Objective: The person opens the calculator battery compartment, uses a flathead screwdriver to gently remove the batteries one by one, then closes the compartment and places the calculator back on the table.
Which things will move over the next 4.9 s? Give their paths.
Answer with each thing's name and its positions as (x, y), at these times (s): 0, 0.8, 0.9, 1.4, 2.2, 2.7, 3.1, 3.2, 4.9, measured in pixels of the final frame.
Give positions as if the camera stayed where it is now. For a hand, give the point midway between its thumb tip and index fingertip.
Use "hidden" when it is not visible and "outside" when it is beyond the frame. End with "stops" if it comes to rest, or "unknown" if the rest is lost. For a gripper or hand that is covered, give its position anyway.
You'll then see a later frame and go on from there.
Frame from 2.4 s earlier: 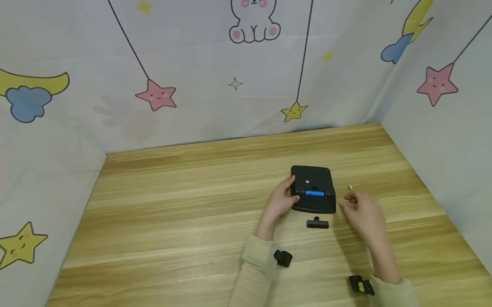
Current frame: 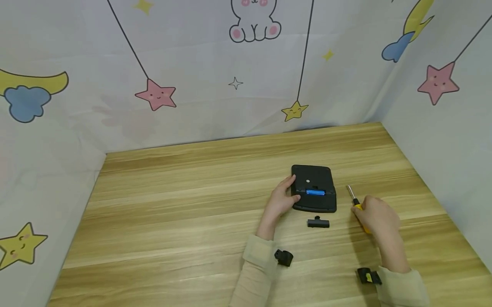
yellow-handled flathead screwdriver: (357, 206) (356, 206) (356, 206) (359, 204) (359, 203) (357, 204) (355, 205) (355, 205) (346, 205)
right hand: (352, 210) (352, 211) (352, 211) (354, 208) (350, 203) (348, 205) (344, 205) (343, 206) (336, 206)

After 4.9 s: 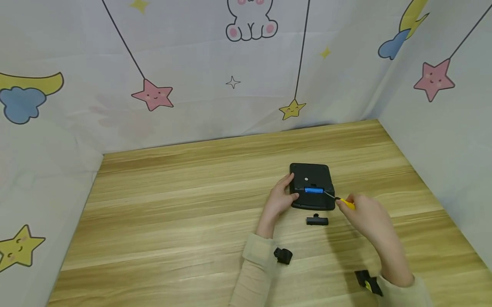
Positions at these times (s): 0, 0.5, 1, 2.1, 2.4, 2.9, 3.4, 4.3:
yellow-handled flathead screwdriver: (344, 202) (342, 197) (340, 196) (349, 198) (351, 199) (352, 199) (353, 200) (359, 195)
right hand: (335, 204) (333, 199) (332, 199) (338, 200) (341, 201) (342, 199) (342, 200) (349, 196)

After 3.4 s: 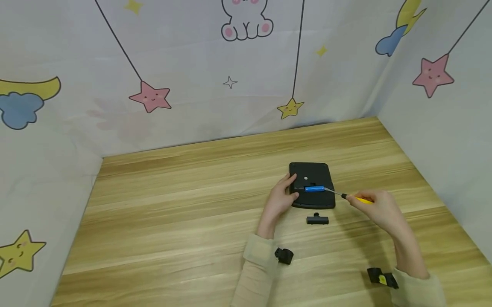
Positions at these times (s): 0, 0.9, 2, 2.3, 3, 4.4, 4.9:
yellow-handled flathead screwdriver: (352, 198) (358, 193) (362, 197) (363, 198) (365, 200) (366, 204) (366, 206)
right hand: (342, 198) (348, 194) (353, 198) (354, 199) (357, 201) (360, 206) (359, 208)

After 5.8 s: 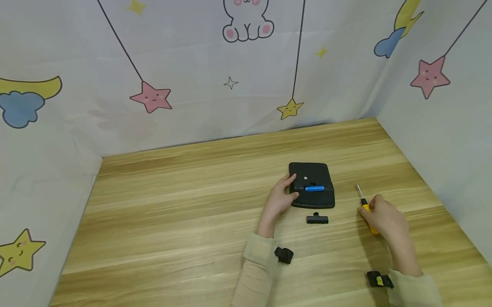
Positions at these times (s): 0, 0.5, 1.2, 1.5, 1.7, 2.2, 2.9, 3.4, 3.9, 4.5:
right hand: (358, 209) (358, 206) (355, 197) (348, 196) (345, 194) (337, 193) (322, 193) (315, 191) (311, 190) (309, 189)

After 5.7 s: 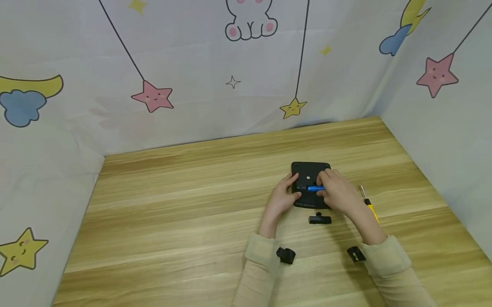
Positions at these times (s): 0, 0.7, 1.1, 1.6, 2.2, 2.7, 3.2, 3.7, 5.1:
blue battery: (317, 188) (317, 189) (318, 190) (323, 192) (330, 196) (333, 198) (337, 200) (341, 202) (348, 206)
right hand: (313, 188) (312, 190) (313, 191) (317, 193) (324, 196) (328, 200) (331, 201) (334, 204) (341, 207)

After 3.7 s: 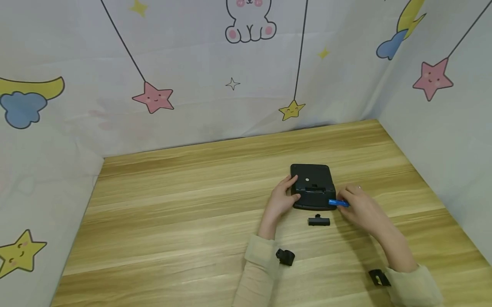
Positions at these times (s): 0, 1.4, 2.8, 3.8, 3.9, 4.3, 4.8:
blue battery: (339, 203) (346, 207) stops

